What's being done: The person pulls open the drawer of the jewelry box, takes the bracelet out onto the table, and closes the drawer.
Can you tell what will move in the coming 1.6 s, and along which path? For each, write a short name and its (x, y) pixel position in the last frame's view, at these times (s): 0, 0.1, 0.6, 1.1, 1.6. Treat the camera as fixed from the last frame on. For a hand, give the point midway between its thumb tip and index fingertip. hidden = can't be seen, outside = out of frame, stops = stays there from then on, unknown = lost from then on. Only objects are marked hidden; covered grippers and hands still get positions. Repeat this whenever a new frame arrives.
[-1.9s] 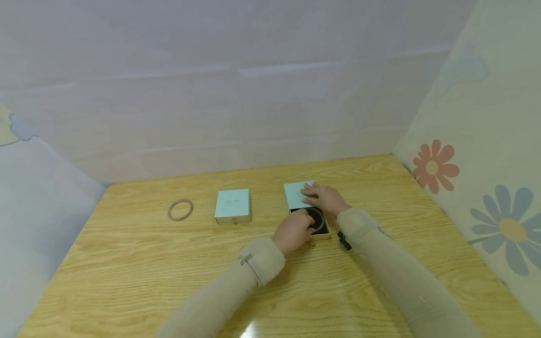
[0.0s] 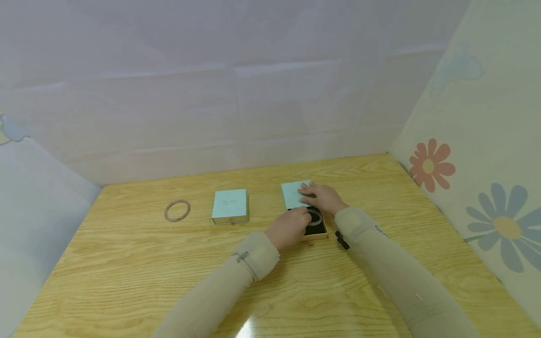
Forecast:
mauve bangle bracelet: (309, 217) (310, 217) (307, 218) (301, 212) (293, 209)
left hand: (314, 229) (312, 225) (308, 217) (301, 210) (290, 205)

